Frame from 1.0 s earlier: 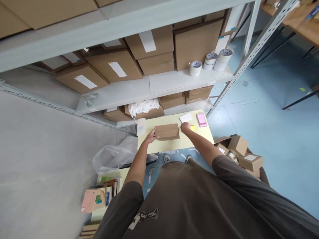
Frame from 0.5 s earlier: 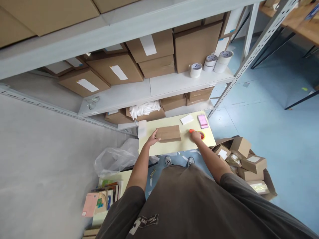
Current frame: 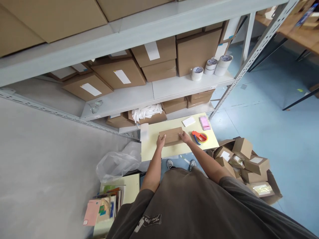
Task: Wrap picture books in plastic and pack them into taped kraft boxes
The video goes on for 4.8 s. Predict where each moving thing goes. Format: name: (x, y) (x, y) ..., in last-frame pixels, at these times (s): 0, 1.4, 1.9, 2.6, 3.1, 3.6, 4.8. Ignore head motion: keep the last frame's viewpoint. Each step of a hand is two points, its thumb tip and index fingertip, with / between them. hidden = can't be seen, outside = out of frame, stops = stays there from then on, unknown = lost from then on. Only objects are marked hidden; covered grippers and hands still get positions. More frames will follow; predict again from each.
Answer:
small kraft cardboard box: (171, 137) (175, 133) (176, 133) (177, 132) (176, 131) (170, 131) (166, 134)
white plastic-wrapped picture book: (145, 132) (145, 132) (145, 132) (145, 132) (145, 132) (145, 132) (137, 136)
left hand: (165, 135)/(162, 135) (169, 142)/(167, 135) (164, 134)/(165, 133) (170, 137)/(164, 134) (172, 139)/(165, 135) (163, 132)/(160, 130) (135, 137)/(136, 136)

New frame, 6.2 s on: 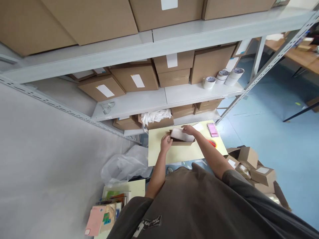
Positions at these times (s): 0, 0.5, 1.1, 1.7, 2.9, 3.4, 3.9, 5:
small kraft cardboard box: (181, 138) (181, 137) (178, 139) (177, 137) (180, 138) (188, 141) (189, 142) (188, 145)
orange and blue tape dispenser: (211, 143) (211, 143) (211, 143) (211, 143) (211, 143) (209, 142) (209, 141) (197, 141)
left hand: (172, 140)/(170, 136) (173, 141)/(165, 133) (173, 145)/(174, 142) (171, 139)/(167, 131) (173, 137)/(170, 135) (179, 140)/(173, 138) (179, 141)/(173, 139) (187, 139)/(187, 140)
right hand: (181, 130)/(181, 128) (193, 136)/(193, 132) (185, 145)/(184, 139) (184, 139)/(190, 133) (190, 140)/(190, 134) (207, 146)/(207, 142) (208, 143)/(208, 142) (199, 145)/(199, 143)

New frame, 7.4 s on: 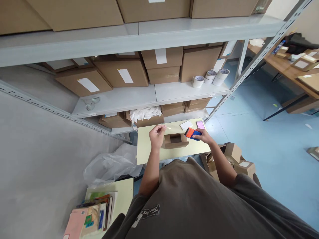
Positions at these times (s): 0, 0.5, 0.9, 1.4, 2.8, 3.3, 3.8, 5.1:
small kraft cardboard box: (175, 141) (175, 141) (175, 140) (175, 140) (172, 142) (172, 142) (174, 142) (161, 140)
orange and blue tape dispenser: (193, 134) (185, 129) (184, 133) (181, 130) (182, 137) (178, 139) (179, 139) (169, 137)
left hand: (165, 125)/(165, 126) (170, 139)/(158, 129) (173, 143)/(158, 133) (174, 142)/(159, 131) unknown
right hand: (192, 136)/(193, 134) (184, 131)/(188, 132) (183, 134)/(187, 134) (180, 131)/(183, 132) (179, 139)/(185, 138) (176, 140)/(183, 138) (176, 140)/(183, 139) (167, 139)/(174, 136)

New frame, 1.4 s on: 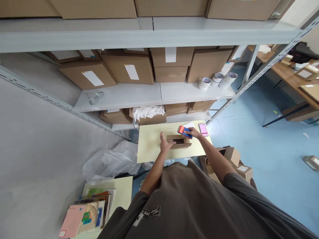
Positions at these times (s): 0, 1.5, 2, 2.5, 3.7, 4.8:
small kraft cardboard box: (178, 141) (175, 143) (175, 143) (177, 143) (163, 140) (182, 141)
orange and blue tape dispenser: (185, 131) (184, 139) (181, 140) (181, 140) (172, 138) (207, 144)
right hand: (184, 133)/(187, 134) (182, 140)/(187, 139) (179, 141)/(185, 140) (179, 141)/(186, 140) (170, 139)/(177, 137) (203, 144)/(210, 143)

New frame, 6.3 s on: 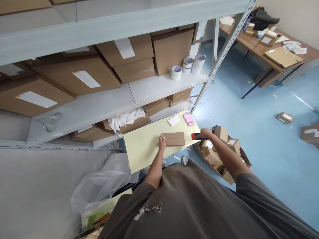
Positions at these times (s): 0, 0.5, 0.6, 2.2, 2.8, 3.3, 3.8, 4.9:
small kraft cardboard box: (173, 139) (160, 139) (158, 140) (163, 138) (159, 127) (159, 131) (157, 129) (157, 129)
orange and blue tape dispenser: (198, 136) (167, 135) (163, 136) (186, 134) stops
left hand: (163, 136)/(162, 136) (147, 139)/(149, 140) (145, 139)/(148, 140) (155, 135)/(156, 135) (158, 137)/(153, 133) (157, 140)/(151, 136) (172, 123)/(169, 119) (172, 119)/(173, 119)
right hand: (194, 138)/(201, 134) (164, 138)/(171, 134) (160, 140)/(166, 135) (179, 134)/(179, 135) (167, 138)/(166, 131) (169, 141)/(169, 132) (179, 125)/(178, 119) (178, 120)/(178, 116)

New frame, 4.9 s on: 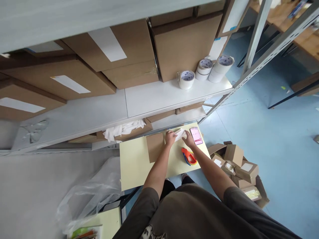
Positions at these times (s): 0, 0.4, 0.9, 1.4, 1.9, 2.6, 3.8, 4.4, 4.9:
white shipping label: (179, 134) (181, 136) (183, 138) (181, 144) (188, 144) (184, 149) (164, 160) (192, 182) (190, 173)
left hand: (176, 135)/(176, 134) (177, 137)/(178, 133) (180, 137)/(181, 138) (179, 141)/(178, 140) (186, 144)/(183, 143) (180, 150)/(179, 148) (162, 160)/(156, 155) (163, 162)/(162, 161) (187, 169)/(181, 161)
right hand: (183, 138)/(184, 130) (184, 134)/(188, 137) (188, 143)/(185, 131) (187, 141)/(187, 141) (188, 143)/(190, 143) (183, 149)/(181, 144) (171, 165)/(171, 165) (178, 158)/(178, 158) (181, 155)/(180, 152)

